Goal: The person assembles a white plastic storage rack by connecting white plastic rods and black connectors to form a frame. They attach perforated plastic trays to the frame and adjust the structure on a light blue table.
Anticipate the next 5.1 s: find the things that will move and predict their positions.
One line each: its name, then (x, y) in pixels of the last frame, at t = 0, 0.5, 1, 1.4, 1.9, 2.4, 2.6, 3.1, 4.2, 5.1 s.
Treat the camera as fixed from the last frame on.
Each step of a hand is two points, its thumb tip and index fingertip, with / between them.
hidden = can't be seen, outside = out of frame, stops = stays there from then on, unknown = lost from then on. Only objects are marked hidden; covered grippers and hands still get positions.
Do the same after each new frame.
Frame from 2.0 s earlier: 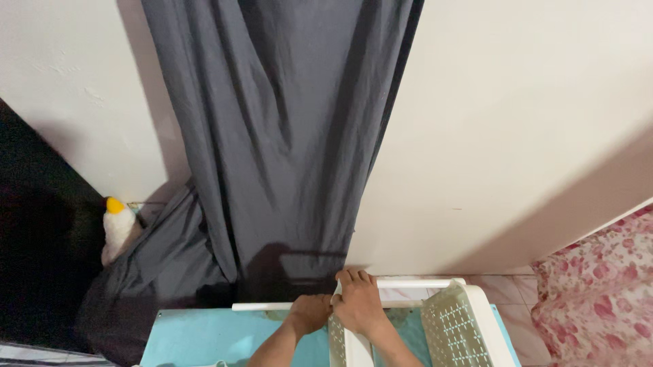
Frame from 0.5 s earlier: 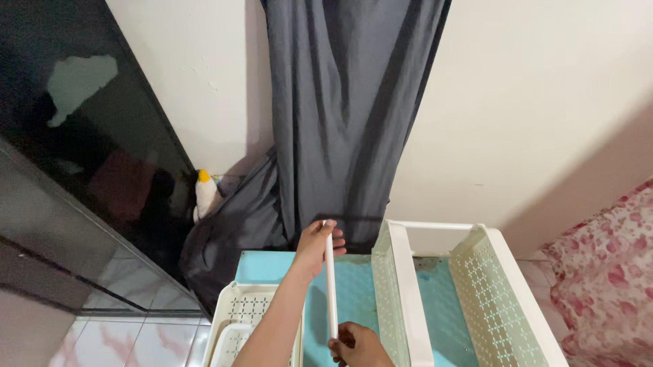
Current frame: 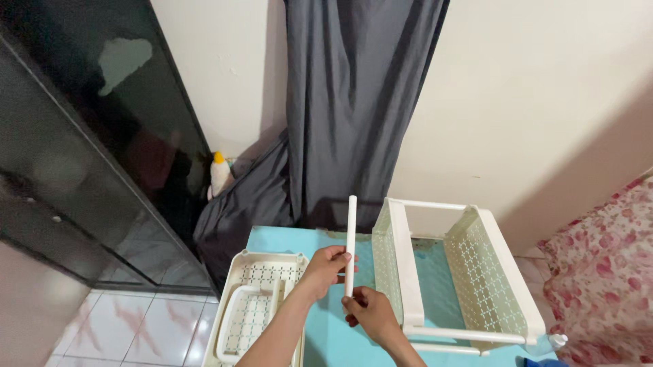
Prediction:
white plastic rod: (350, 248) (321, 282) (293, 317) (294, 317) (294, 318) (293, 319) (293, 318) (292, 320) (297, 325) (297, 325)
left hand: (348, 254)/(353, 253) (321, 286)/(323, 281) (298, 320)/(295, 321) (298, 324)/(295, 322) (297, 332)/(289, 328) (293, 332)/(290, 324) (291, 330)/(289, 320) (295, 331)/(288, 317) (413, 331)/(405, 313) (401, 316)/(400, 320)
right hand: (345, 298)/(347, 300) (324, 338)/(329, 325) outside/(299, 350) outside/(297, 350) outside/(295, 359) outside/(295, 362) outside/(294, 365) outside/(300, 357) (416, 337)/(425, 322) (404, 333)/(419, 323)

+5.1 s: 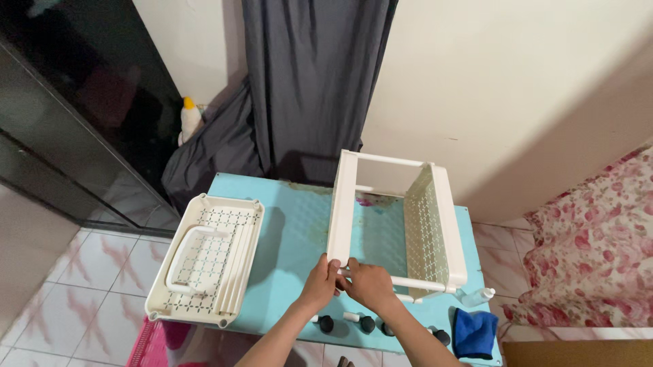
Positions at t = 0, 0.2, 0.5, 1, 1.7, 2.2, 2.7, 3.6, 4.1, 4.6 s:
white two-tray plastic rack frame: (391, 224) (391, 226) (396, 227) (390, 224) (391, 210) (384, 215) (376, 223) (383, 223) stops
left hand: (337, 261)/(337, 266) (339, 263)/(335, 269) (327, 291)/(322, 270) (330, 286)/(327, 276) (325, 249)/(324, 240) (316, 205)/(322, 192) (315, 202)/(319, 191) (321, 214)/(321, 201) (326, 212)/(322, 200) (327, 212)/(321, 204)
right hand: (337, 277)/(353, 269) (340, 283)/(350, 256) (411, 297)/(434, 288) (417, 291)/(442, 283) (444, 246)/(467, 236) (448, 220)/(464, 223) (438, 216)/(453, 222) (334, 241)/(340, 229) stops

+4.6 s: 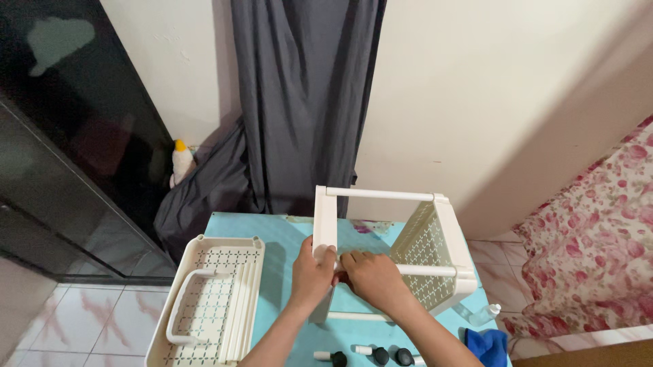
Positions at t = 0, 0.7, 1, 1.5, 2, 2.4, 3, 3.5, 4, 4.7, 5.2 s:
white two-tray plastic rack frame: (388, 253) (382, 255) (382, 255) (383, 249) (378, 241) (374, 250) (375, 255) (380, 255) stops
left hand: (333, 248)/(325, 240) (314, 312)/(309, 282) (318, 331)/(300, 301) (313, 310)/(313, 306) (318, 258)/(318, 250) (317, 250)/(319, 244) (322, 262)/(317, 258) (332, 280)/(324, 284) (330, 278)/(325, 286) (329, 279)/(324, 286) (312, 306)/(318, 284)
right hand: (339, 276)/(350, 265) (388, 331)/(399, 311) (413, 335)/(431, 325) (412, 312)/(433, 304) (425, 252)/(443, 245) (421, 253)/(434, 252) (394, 268)/(410, 246) (332, 313)/(340, 302) (331, 314)/(341, 303) (330, 313)/(341, 299) (381, 310)/(392, 276)

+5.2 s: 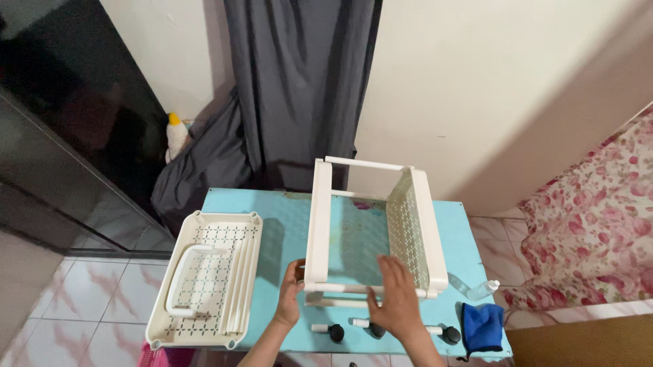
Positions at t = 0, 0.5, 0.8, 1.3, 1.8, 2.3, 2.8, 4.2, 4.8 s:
left hand: (301, 284)/(308, 263) (309, 304)/(306, 293) (308, 298)/(305, 298) (312, 268)/(310, 261) (310, 219)/(317, 211) (306, 214)/(311, 205) (309, 211)/(297, 193) (303, 214)/(305, 195) (303, 214)/(304, 196)
right hand: (370, 289)/(381, 256) (406, 306)/(435, 287) (402, 301)/(424, 293) (426, 254)/(445, 247) (437, 209)/(452, 214) (425, 206)/(447, 210) (332, 248)/(343, 215) (312, 239)/(327, 233) (311, 239)/(327, 236)

